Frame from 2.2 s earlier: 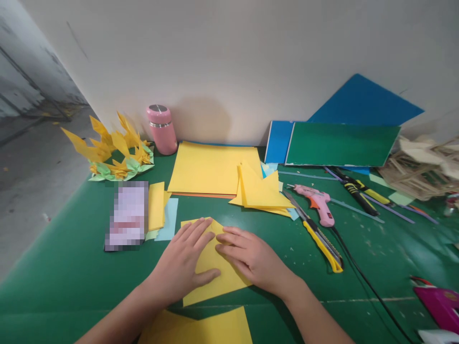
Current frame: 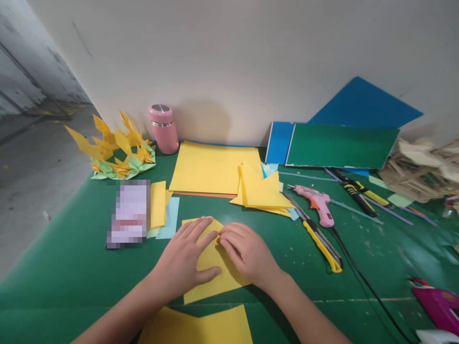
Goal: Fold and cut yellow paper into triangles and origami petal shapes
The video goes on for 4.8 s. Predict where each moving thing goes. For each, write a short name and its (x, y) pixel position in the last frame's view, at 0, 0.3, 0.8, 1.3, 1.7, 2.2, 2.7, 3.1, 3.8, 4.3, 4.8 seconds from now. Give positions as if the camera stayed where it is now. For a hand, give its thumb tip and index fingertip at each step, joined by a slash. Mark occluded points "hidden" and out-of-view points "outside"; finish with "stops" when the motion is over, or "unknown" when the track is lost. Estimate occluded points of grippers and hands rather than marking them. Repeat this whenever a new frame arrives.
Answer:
right hand: (222, 239)/(217, 246) (217, 232)/(213, 237) (222, 237)/(215, 238) (250, 250)/(244, 258) (229, 247)/(218, 243) (224, 251)/(212, 242) (224, 251)/(211, 241) (223, 250)/(210, 242) (224, 251)/(212, 243) stops

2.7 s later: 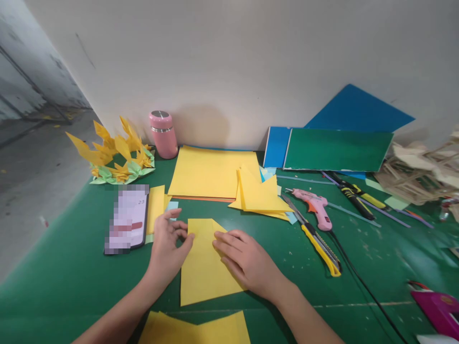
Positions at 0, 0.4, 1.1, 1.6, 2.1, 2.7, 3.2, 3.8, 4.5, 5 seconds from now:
yellow paper sheet: (209, 262) (213, 267) (212, 267) (212, 267) (213, 268) (213, 268) (218, 270) (221, 269) (228, 270) (230, 270)
left hand: (191, 230)/(181, 213) (202, 239)/(208, 241) (200, 244)/(210, 248) (203, 248)/(214, 253) (207, 251)/(217, 251) (210, 251)/(215, 254) (212, 256)/(213, 258) (223, 270)/(216, 252) (227, 277)/(219, 250) (227, 278)/(220, 252)
right hand: (223, 256)/(210, 246) (222, 255)/(209, 247) (223, 256)/(211, 248) (224, 255)/(213, 250) (224, 255)/(213, 249) (226, 252)/(215, 249) (223, 238)/(207, 226) (220, 240)/(204, 228) (209, 249)/(190, 251) (211, 244)/(188, 252)

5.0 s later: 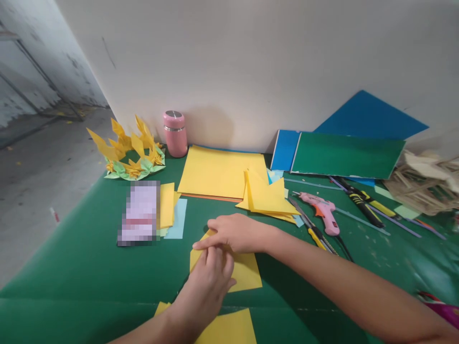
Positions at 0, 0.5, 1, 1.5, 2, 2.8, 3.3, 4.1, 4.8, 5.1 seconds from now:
yellow paper sheet: (236, 268) (233, 261) (226, 263) (225, 267) stops
left hand: (233, 275)/(226, 249) (231, 275)/(226, 253) (220, 247)/(222, 247) (210, 243)/(223, 236) (208, 244)/(225, 232) (207, 245)/(224, 231) (206, 245)/(225, 230) (209, 243)/(224, 230) (207, 246)/(227, 233) (207, 246)/(226, 234)
right hand: (218, 241)/(195, 247) (238, 225)/(219, 212) (230, 238)/(224, 231) (241, 227)/(232, 224) (238, 234)/(230, 234) (238, 237)/(229, 238) (238, 237)/(229, 239) (238, 237)/(229, 238) (233, 239)/(230, 243) (237, 233)/(226, 231)

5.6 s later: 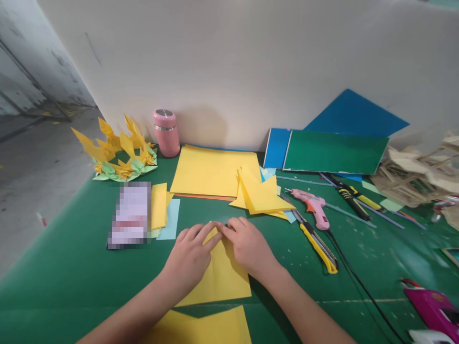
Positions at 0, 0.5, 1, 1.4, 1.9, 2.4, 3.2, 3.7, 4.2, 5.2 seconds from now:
left hand: (201, 246)/(221, 233) (199, 246)/(222, 234) (204, 253)/(228, 239) (203, 253)/(224, 237) (205, 253)/(224, 238) (205, 252)/(226, 237) (203, 252)/(226, 238) (207, 249)/(218, 238) (207, 249)/(218, 234) (202, 234)/(207, 231)
right hand: (228, 233)/(216, 224) (254, 239)/(235, 237) (247, 240)/(226, 236) (249, 240)/(227, 236) (248, 239)/(227, 236) (241, 238)/(222, 227) (232, 233)/(224, 218) (233, 236)/(221, 217) (222, 247)/(215, 239) (239, 245)/(222, 232)

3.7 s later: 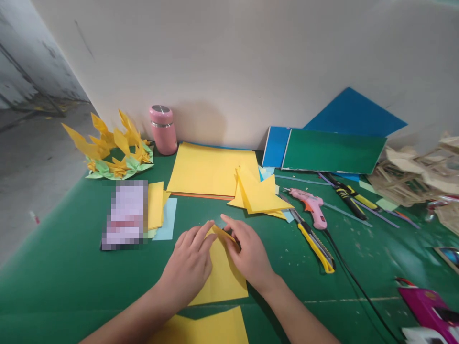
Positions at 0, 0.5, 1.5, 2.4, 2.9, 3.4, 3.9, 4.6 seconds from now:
left hand: (204, 249)/(216, 238) (204, 249)/(216, 234) (199, 234)/(205, 231) (198, 231)/(197, 223) (198, 229)/(201, 232) (206, 241)/(214, 238) (207, 242)/(216, 238) (204, 243)/(212, 244)
right hand: (231, 236)/(219, 217) (219, 247)/(213, 239) (236, 244)/(220, 232) (237, 252)/(212, 234) (232, 253)/(211, 232) stops

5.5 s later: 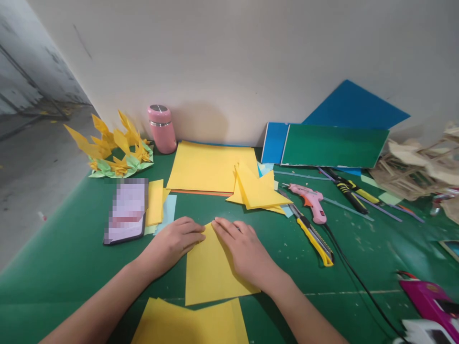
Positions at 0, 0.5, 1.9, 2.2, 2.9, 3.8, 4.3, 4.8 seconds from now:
yellow paper sheet: (212, 265) (213, 266) (212, 265) (212, 264) (213, 265) (217, 266) (216, 269) (218, 231)
right hand: (233, 249)/(212, 225) (233, 249)/(212, 224) (234, 247)/(212, 223) (233, 247)/(212, 223) (236, 248)/(217, 216) (230, 237)/(225, 211) (225, 235)/(223, 213) (241, 220)/(257, 193)

